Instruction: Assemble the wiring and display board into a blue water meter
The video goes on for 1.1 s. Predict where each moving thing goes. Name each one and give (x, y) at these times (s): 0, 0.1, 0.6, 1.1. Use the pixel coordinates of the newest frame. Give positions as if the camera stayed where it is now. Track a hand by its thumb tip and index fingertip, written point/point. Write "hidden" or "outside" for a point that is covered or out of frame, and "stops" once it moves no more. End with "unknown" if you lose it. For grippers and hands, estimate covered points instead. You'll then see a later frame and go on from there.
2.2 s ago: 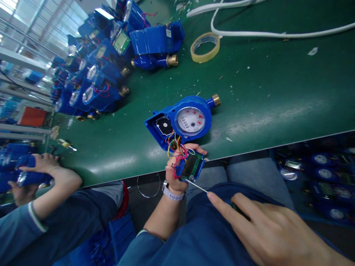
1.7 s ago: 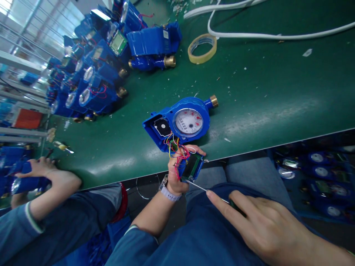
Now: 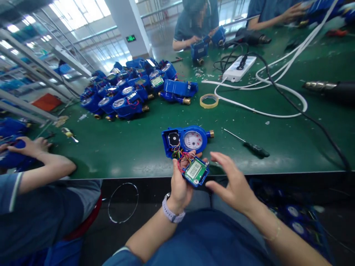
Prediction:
display board in blue tray: (196, 171) (197, 172) (202, 176) (197, 176)
left hand: (175, 156)/(195, 151) (177, 158)/(195, 151) (198, 180)/(195, 157) (198, 175)/(197, 161)
right hand: (206, 178)/(211, 152) (197, 186)/(205, 155) (202, 180)/(199, 164) (197, 183)/(194, 166)

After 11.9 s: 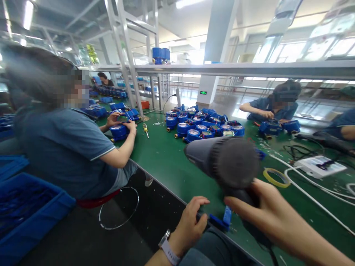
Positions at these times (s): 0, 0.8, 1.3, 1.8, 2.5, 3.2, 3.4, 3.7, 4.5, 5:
display board in blue tray: (221, 219) (221, 219) (221, 219) (221, 219) (214, 198) (244, 236) (251, 255) (249, 258) (242, 247) (242, 246)
black-handled screwdriver: hidden hidden (345, 259) (345, 259) (345, 259) (345, 259) (345, 259) (345, 259) outside outside
blue water meter with open housing: hidden (250, 194) (250, 194) (250, 194) (250, 194) (250, 194) (256, 204) stops
left hand: (204, 215)/(209, 203) (158, 172)/(157, 166) (166, 166)/(157, 156) (196, 186)/(200, 177) (210, 204)/(209, 184) (238, 215)/(241, 222) (244, 213)/(263, 233) (241, 208)/(286, 261) (238, 217)/(257, 235) (238, 218)/(252, 229)

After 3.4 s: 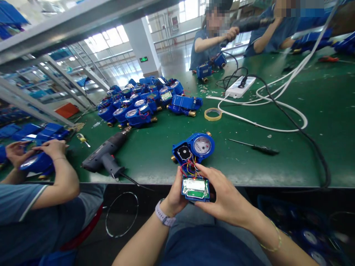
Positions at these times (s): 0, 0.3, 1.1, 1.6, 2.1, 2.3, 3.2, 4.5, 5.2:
display board in blue tray: (195, 188) (194, 191) (187, 188) (187, 187) (190, 191) (191, 189) (188, 174) stops
black-handled screwdriver: (255, 147) (255, 147) (220, 201) (207, 207) (209, 212) (210, 212) (205, 197) (203, 202) (200, 200)
blue water meter with open housing: (194, 149) (194, 150) (194, 150) (195, 150) (195, 150) (195, 150) (192, 142) stops
left hand: (181, 164)/(200, 167) (178, 161)/(212, 177) (169, 173)/(196, 172) (170, 174)/(193, 170) (186, 209)/(200, 176) (197, 208)/(201, 173) (194, 188)/(196, 158) (189, 191)/(199, 172) (193, 187)/(202, 170)
right hand: (198, 200)/(194, 166) (237, 157)/(239, 139) (228, 205)/(209, 194) (215, 214)/(196, 203) (230, 228)/(202, 209) (233, 226)/(204, 209) (215, 205)/(196, 190) (214, 214)/(195, 195) (206, 212)/(192, 194)

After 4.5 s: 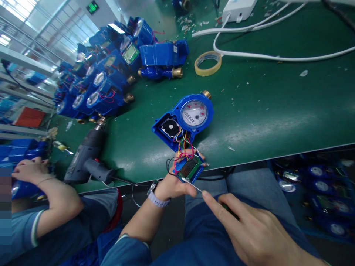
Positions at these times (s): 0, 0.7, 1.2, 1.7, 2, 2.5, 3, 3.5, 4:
black-handled screwdriver: (216, 201) (212, 199) (219, 201) (218, 202) (217, 205) (215, 201) (221, 197) (231, 194) (223, 203)
blue water meter with open housing: (184, 120) (183, 119) (184, 121) (183, 123) (181, 124) (182, 123) (182, 128) stops
left hand: (194, 198)/(203, 158) (198, 194)/(207, 155) (195, 201)/(201, 158) (197, 205)/(201, 166) (202, 205)/(204, 159) (207, 204)/(207, 157) (196, 206)/(195, 157) (200, 205)/(197, 155) (196, 201)/(195, 158)
right hand: (234, 215)/(203, 195) (221, 212)/(199, 194) (235, 211)/(207, 196) (246, 215)/(210, 204) (232, 216)/(205, 196) (227, 213)/(201, 195) (227, 206)/(204, 190) (238, 201)/(214, 186) (255, 215)/(216, 202)

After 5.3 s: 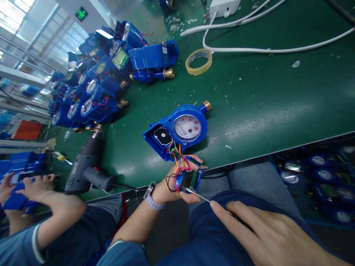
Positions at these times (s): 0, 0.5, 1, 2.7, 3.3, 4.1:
black-handled screwdriver: (222, 208) (222, 209) (214, 204) (217, 199) (216, 200) (210, 200)
left hand: (201, 209)/(199, 171) (202, 210)/(199, 171) (198, 205)/(194, 166) (193, 209)/(194, 164) (195, 210)/(197, 173) (192, 208)/(198, 175)
right hand: (260, 227)/(216, 208) (252, 223)/(212, 208) (230, 216)/(204, 202) (253, 210)/(210, 202) (252, 212)/(209, 201) (227, 207)/(197, 202)

